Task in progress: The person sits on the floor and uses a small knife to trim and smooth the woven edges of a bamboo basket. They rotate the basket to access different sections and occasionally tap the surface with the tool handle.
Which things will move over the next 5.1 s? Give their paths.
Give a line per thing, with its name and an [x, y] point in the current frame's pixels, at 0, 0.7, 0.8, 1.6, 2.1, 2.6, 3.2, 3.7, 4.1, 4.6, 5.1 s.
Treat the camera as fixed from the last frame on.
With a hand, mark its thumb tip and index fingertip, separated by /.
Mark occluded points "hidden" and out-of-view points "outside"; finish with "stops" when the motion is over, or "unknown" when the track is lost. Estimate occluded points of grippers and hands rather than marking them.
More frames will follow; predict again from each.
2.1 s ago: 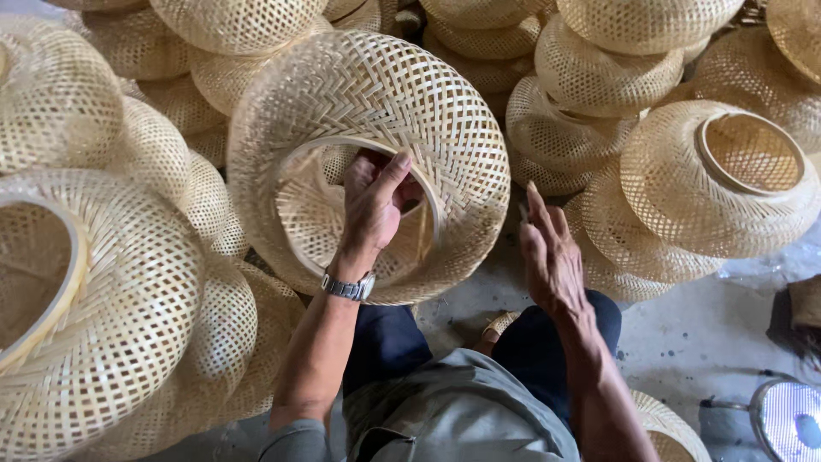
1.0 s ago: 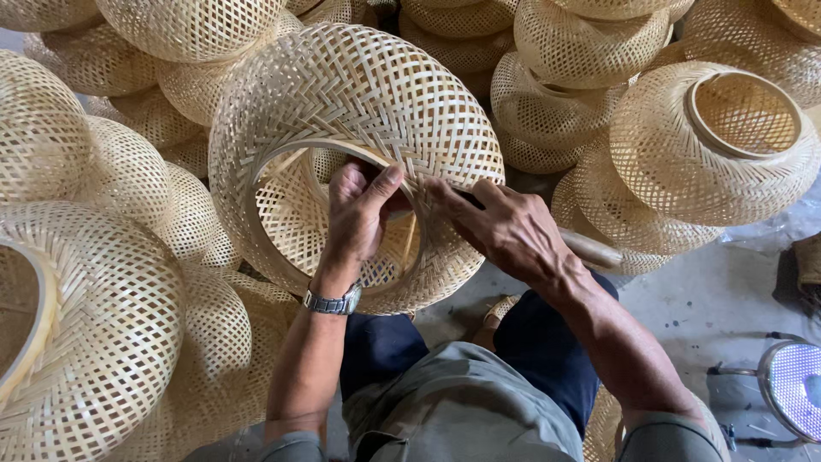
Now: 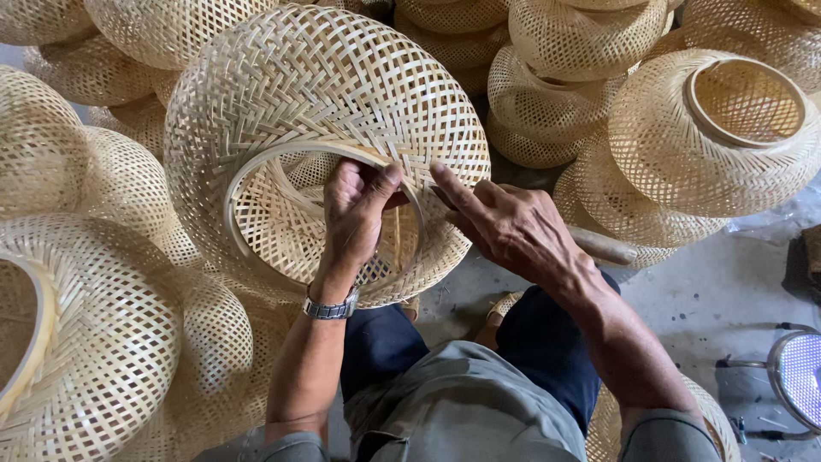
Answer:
woven bamboo basket: [327, 157] [333, 158] [335, 162] [348, 161] [349, 175] [357, 178] [360, 180] [359, 180] [370, 169] [370, 176] [374, 180]
wooden-handled knife: [532, 230] [532, 218] [532, 219] [514, 284] [490, 287] [508, 245] [514, 245] [507, 246] [517, 267] [497, 263] [520, 222]
left hand: [394, 172]/[396, 167] [397, 170]/[400, 163] [397, 168]/[400, 160] [343, 148]/[346, 151] [364, 182]/[358, 165] [392, 191]/[380, 166] [396, 202]/[381, 172] [400, 201]/[379, 173] [357, 189]/[333, 144] [358, 189]/[352, 152] [359, 184]/[362, 165]
right hand: [451, 221]/[439, 163] [452, 214]/[423, 173] [452, 211]/[422, 176] [495, 232]/[497, 195] [445, 270]/[472, 200] [457, 232]/[464, 207] [458, 253]/[466, 209] [453, 255]/[460, 212] [480, 232]/[488, 215] [455, 240]/[459, 216] [457, 239]/[445, 208]

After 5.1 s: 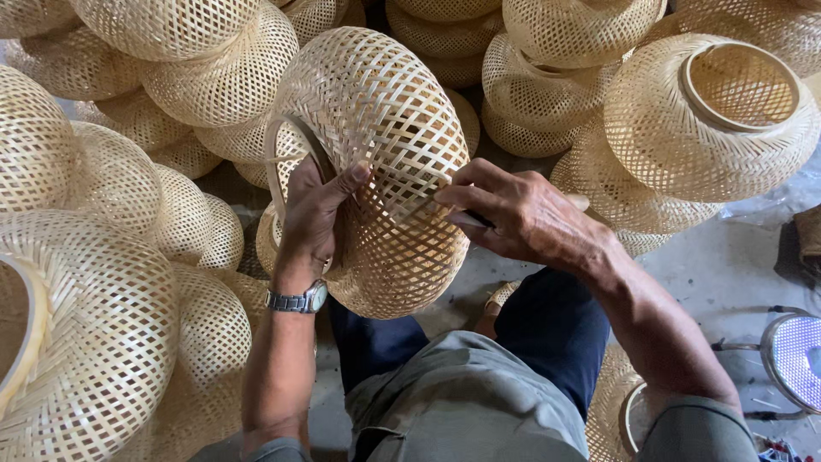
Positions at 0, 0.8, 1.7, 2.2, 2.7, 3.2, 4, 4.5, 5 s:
woven bamboo basket: [368, 172] [374, 174] [365, 159] [357, 159] [354, 167] [358, 169] [353, 171] [359, 170] [344, 157]
wooden-handled knife: [516, 212] [517, 206] [507, 255] [487, 272] [490, 269] [483, 262] [478, 261] [469, 261] [507, 258]
left hand: [354, 176]/[356, 157] [363, 171]/[370, 146] [316, 160]/[321, 142] [301, 137]/[306, 123] [307, 172]/[308, 145] [313, 180]/[315, 151] [309, 186]/[308, 158] [329, 180]/[326, 147] [285, 169]/[288, 145]
right hand: [453, 230]/[441, 199] [464, 242]/[446, 201] [474, 230]/[473, 207] [443, 258]/[451, 196] [439, 270]/[460, 201] [420, 266]/[441, 215] [414, 267]/[432, 223] [408, 264]/[424, 209] [471, 231]/[482, 191]

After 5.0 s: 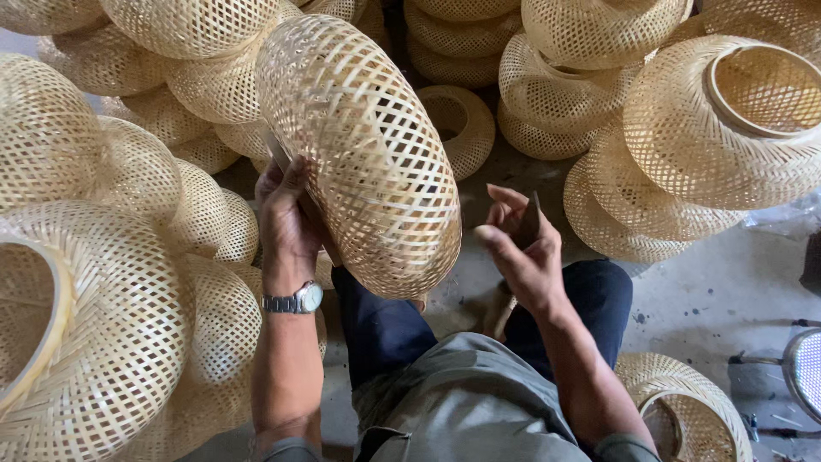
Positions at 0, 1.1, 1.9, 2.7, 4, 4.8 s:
woven bamboo basket: [359, 155] [372, 169] [391, 170] [385, 173] [392, 174] [396, 164]
wooden-handled knife: [520, 261] [502, 254] [506, 226] [509, 254] [505, 252] [501, 235]
left hand: [301, 166]/[304, 143] [299, 117]/[308, 117] [329, 128]/[333, 137] [320, 131]/[323, 145] [325, 173]/[328, 183] [320, 164]/[350, 160]
right hand: [483, 233]/[496, 193] [463, 233]/[455, 198] [460, 217]/[454, 204] [458, 234]/[458, 209] [457, 241]/[466, 184] [459, 221]/[471, 173]

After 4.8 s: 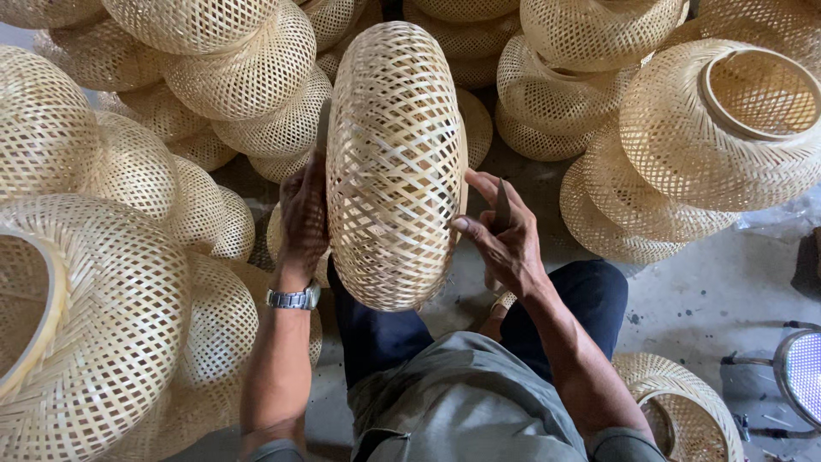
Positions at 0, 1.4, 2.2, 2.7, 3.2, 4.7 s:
woven bamboo basket: [394, 166] [405, 173] [398, 174] [397, 177] [411, 163] [387, 150]
wooden-handled knife: [498, 237] [507, 253] [503, 274] [497, 272] [500, 271] [512, 257]
left hand: [317, 165]/[348, 161] [343, 196]/[325, 155] [336, 194]/[323, 157] [331, 188]/[328, 156] [350, 176]/[356, 160] [395, 188]/[377, 179]
right hand: [456, 223]/[468, 176] [444, 270]/[447, 221] [443, 276]/[465, 230] [436, 282]/[457, 221] [489, 234]/[476, 202] [468, 250]/[480, 208]

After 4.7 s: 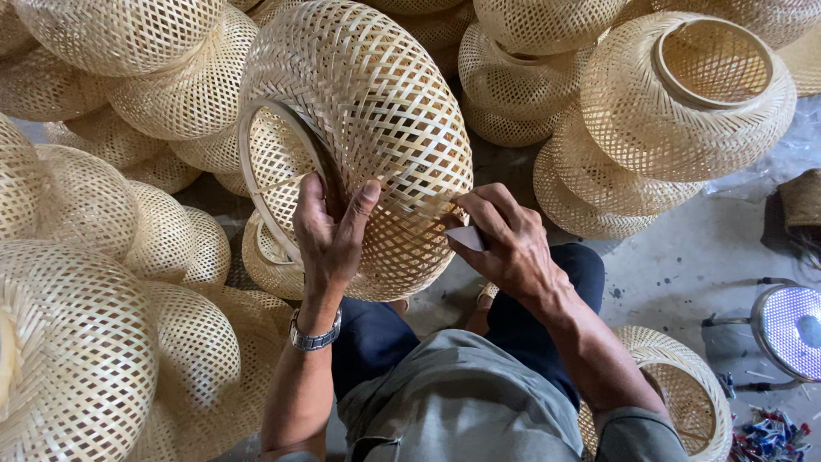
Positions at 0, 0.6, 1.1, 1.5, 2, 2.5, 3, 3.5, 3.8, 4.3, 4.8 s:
woven bamboo basket: [357, 150] [345, 146] [301, 153] [272, 161] [284, 164] [282, 165] [331, 161] [358, 169] [360, 171] [346, 166] [342, 158]
wooden-handled knife: [494, 244] [519, 255] [465, 305] [448, 292] [457, 283] [465, 298] [498, 292] [475, 235] [478, 225] [502, 252] [472, 260]
left hand: [370, 188]/[350, 180] [345, 182]/[327, 189] [332, 206]/[303, 202] [346, 226]/[305, 220] [356, 220]/[315, 217] [347, 224]/[311, 217] [299, 214]/[291, 190] [341, 214]/[331, 194] [342, 212]/[333, 193] [310, 198]/[303, 168] [315, 203]/[296, 165]
right hand: [450, 242]/[457, 199] [504, 214]/[499, 171] [435, 259]/[435, 209] [420, 243]/[427, 189] [424, 243]/[424, 201] [426, 255]/[421, 212] [475, 238]/[467, 206] [428, 258]/[415, 218] [421, 256]/[412, 215] [458, 221]/[461, 180] [433, 240]/[429, 196]

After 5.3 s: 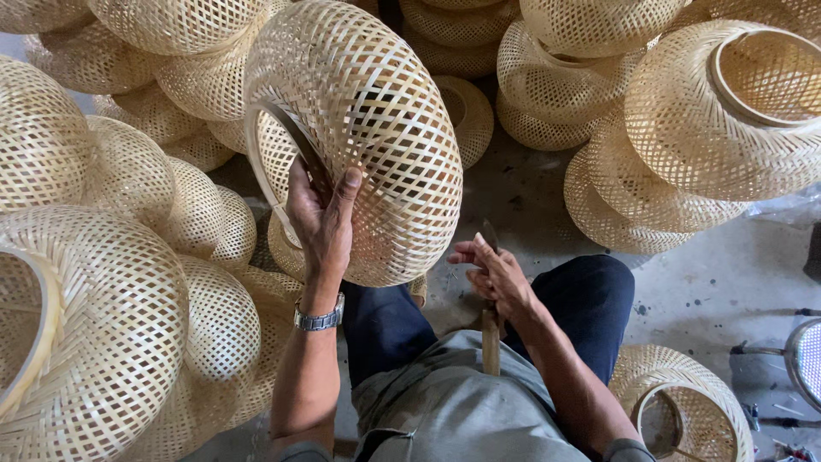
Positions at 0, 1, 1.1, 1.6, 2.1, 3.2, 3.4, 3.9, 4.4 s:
woven bamboo basket: [353, 142] [330, 146] [331, 147] [341, 150] [331, 149] [358, 151] [362, 152] [354, 150] [348, 151]
wooden-handled knife: [490, 300] [497, 262] [512, 245] [540, 226] [532, 229] [558, 202] [550, 212] [522, 291] [525, 293]
left hand: [351, 178]/[326, 142] [376, 190]/[319, 154] [382, 186]/[315, 159] [395, 183]/[333, 153] [386, 179]/[318, 155] [416, 194]/[360, 149] [422, 195]/[365, 147] [404, 192]/[362, 156] [394, 210]/[357, 162]
right hand: [481, 235]/[457, 247] [441, 253]/[446, 198] [444, 246]/[442, 190] [460, 220]/[422, 188] [501, 191]/[496, 150] [478, 195]/[433, 170] [479, 211]/[440, 175] [457, 287]/[429, 255] [493, 243]/[489, 207]

